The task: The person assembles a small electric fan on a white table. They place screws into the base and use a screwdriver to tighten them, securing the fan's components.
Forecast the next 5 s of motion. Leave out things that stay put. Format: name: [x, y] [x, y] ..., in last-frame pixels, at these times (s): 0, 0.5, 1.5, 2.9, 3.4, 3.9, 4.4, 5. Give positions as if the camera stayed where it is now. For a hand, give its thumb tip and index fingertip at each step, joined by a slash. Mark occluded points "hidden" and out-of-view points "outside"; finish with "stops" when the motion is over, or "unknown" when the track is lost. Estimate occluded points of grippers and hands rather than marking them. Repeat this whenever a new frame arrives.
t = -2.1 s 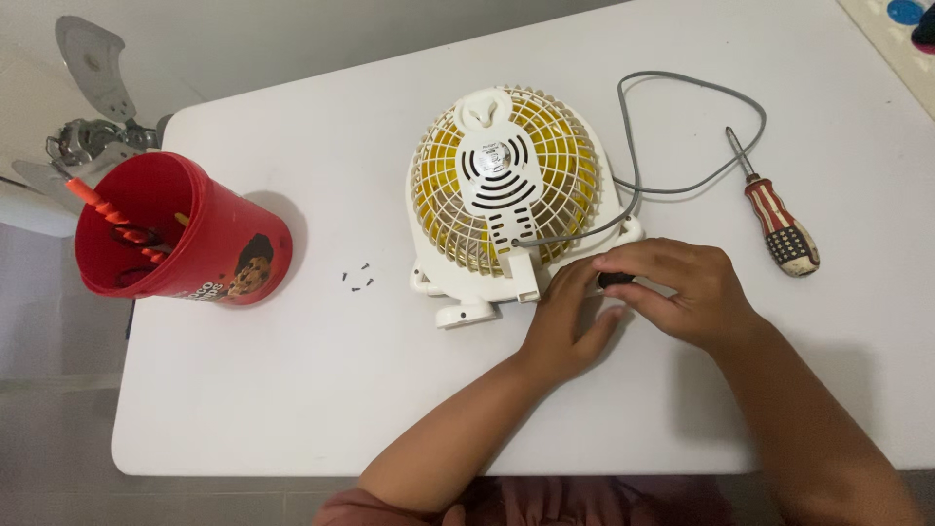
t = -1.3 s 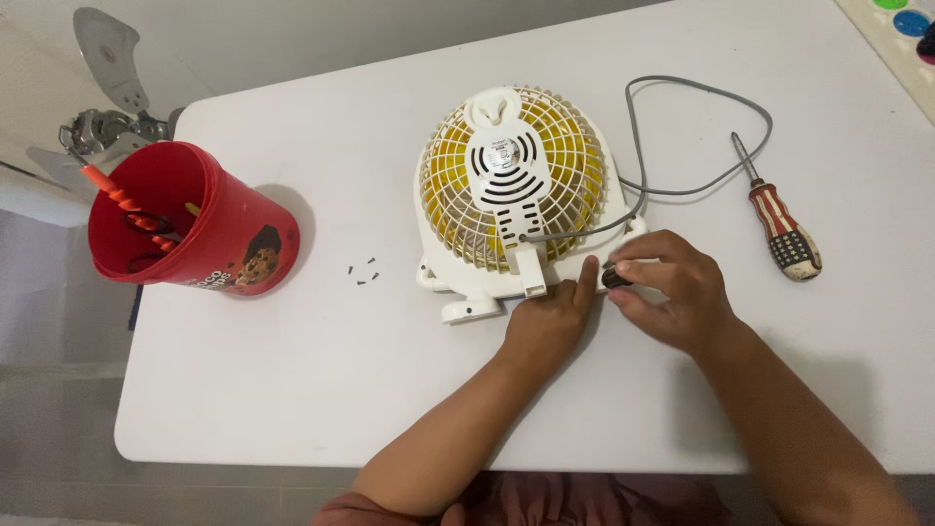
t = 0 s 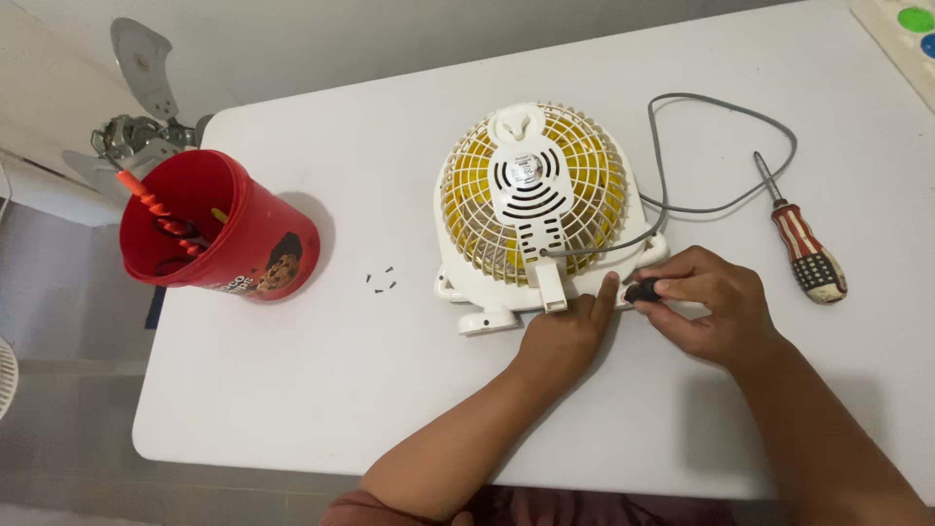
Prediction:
right hand: [636, 304]/[664, 283] [618, 304]/[647, 273] [608, 316]/[640, 260] [613, 319]/[640, 271] [652, 311]/[637, 287] [627, 309]/[661, 272] [615, 294]/[652, 274] [660, 320]/[644, 287]

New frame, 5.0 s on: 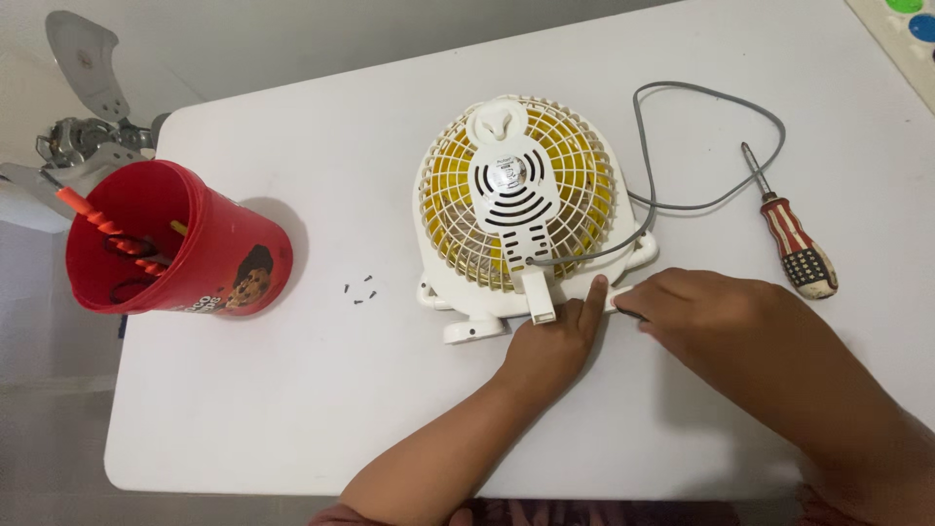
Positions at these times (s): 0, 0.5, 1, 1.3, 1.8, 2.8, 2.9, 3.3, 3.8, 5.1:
black and yellow screwdriver: [631, 310] [627, 303] [630, 298] [625, 306] [629, 314] [629, 310] [634, 306] [638, 297] [643, 289] [635, 298]
left hand: [577, 330]/[596, 281] [579, 328]/[596, 280] [635, 345]/[616, 291] [633, 320]/[634, 287] [630, 318]/[640, 288] [627, 313]/[639, 286] [628, 315]/[639, 284] [639, 318]/[625, 282] [644, 324]/[630, 282] [644, 329]/[635, 274]
right hand: [654, 333]/[637, 299] [609, 316]/[656, 295] [594, 309]/[664, 304] [592, 328]/[648, 299] [642, 334]/[621, 297] [649, 326]/[624, 290] [647, 330]/[631, 289] [630, 326]/[645, 281] [615, 302]/[668, 285] [623, 321]/[647, 283]

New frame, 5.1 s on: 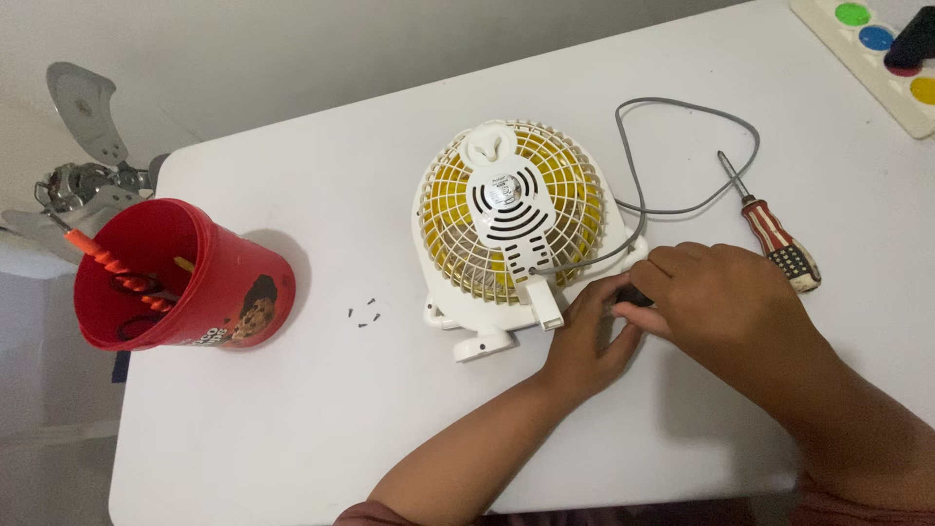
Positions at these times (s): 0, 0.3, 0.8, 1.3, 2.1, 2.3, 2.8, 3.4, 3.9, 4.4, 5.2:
black and yellow screwdriver: [633, 295] [630, 293] [632, 303] [642, 294] [731, 266] [691, 277] [683, 273] [674, 286] [798, 214] [759, 267] [529, 347]
left hand: [642, 327]/[630, 274] [628, 314]/[629, 279] [631, 322]/[630, 290] [629, 321]/[624, 274] [640, 327]/[628, 281] [636, 319]/[630, 314] [626, 319]/[632, 350] [639, 324]/[654, 350] [641, 363]/[645, 381] [471, 360]/[471, 333] [499, 363]/[492, 359]
right hand: [622, 318]/[642, 281] [603, 311]/[641, 282] [633, 326]/[610, 286] [608, 310]/[635, 281] [746, 240]/[760, 233] [700, 258]/[712, 244] [700, 247]/[694, 214] [698, 261]/[687, 235] [820, 198]/[806, 198] [794, 226]/[756, 231] [535, 359]/[538, 336]

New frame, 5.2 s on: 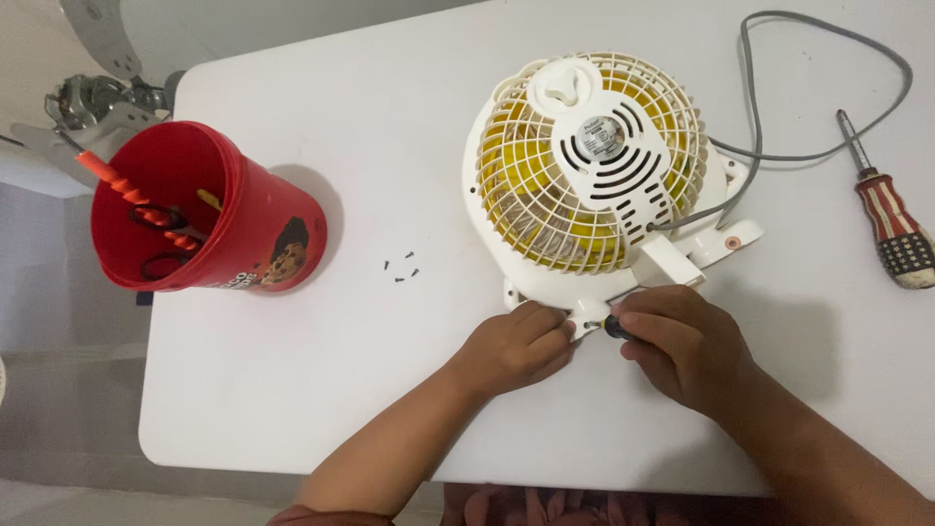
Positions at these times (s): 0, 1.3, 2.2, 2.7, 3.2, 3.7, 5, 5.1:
black and yellow screwdriver: [617, 326] [587, 327] [598, 328] [596, 329] [597, 325] [598, 328] [604, 323] [608, 321]
left hand: [568, 337]/[564, 333] [568, 343]/[564, 332] [594, 351]/[583, 313] [598, 335]/[588, 306] [602, 338]/[595, 307] [599, 343]/[599, 308] [610, 351]/[595, 296] [610, 349]/[597, 299]
right hand: [619, 339]/[633, 316] [617, 328]/[604, 329] [578, 349]/[609, 326] [605, 326]/[598, 313] [583, 341]/[616, 319] [600, 338]/[615, 328] [590, 343]/[610, 305] [587, 340]/[615, 302]

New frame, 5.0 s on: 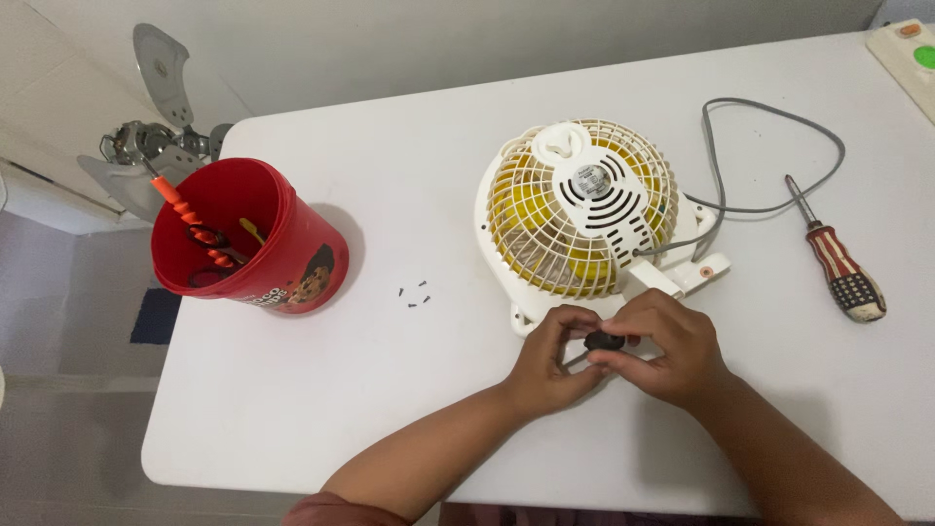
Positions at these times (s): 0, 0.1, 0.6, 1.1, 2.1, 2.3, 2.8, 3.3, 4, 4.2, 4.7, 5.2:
left hand: [608, 372]/[595, 321] [608, 370]/[596, 324] [605, 357]/[606, 327] [604, 371]/[607, 326] [599, 353]/[606, 327] [595, 352]/[608, 326] [607, 360]/[606, 327] [599, 352]/[612, 335] [608, 362]/[602, 328] [602, 357]/[603, 331] [605, 363]/[607, 330] [599, 352]/[609, 329]
right hand: [591, 360]/[609, 323] [588, 358]/[613, 321] [599, 358]/[613, 317] [606, 365]/[609, 334] [630, 348]/[609, 332] [622, 352]/[611, 335] [600, 368]/[623, 332] [620, 353]/[608, 339] [587, 366]/[614, 324] [596, 362]/[609, 322] [601, 367]/[609, 330] [601, 359]/[605, 326]

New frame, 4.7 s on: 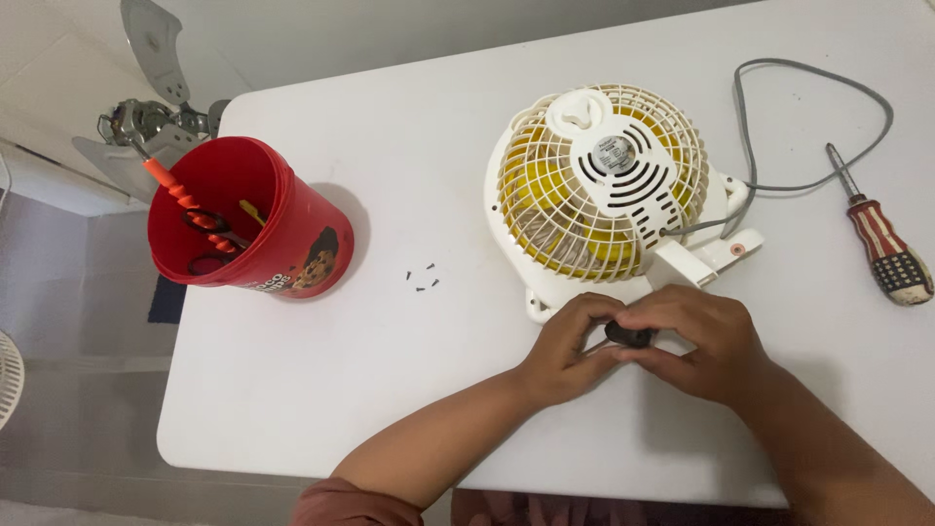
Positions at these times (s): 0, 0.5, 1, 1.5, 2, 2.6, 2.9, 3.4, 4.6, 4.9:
left hand: [622, 350]/[624, 316] [615, 339]/[626, 314] [602, 334]/[621, 311] [625, 342]/[623, 311] [613, 339]/[628, 310] [623, 343]/[628, 311] [612, 339]/[630, 311] [632, 355]/[626, 309] [634, 348]/[630, 316] [616, 342]/[631, 320]
right hand: [617, 355]/[627, 316] [618, 348]/[622, 314] [619, 352]/[624, 325] [607, 348]/[639, 309] [627, 349]/[630, 323] [612, 352]/[638, 309] [640, 344]/[634, 322] [611, 347]/[654, 316] [615, 353]/[651, 310] [643, 350]/[629, 318]

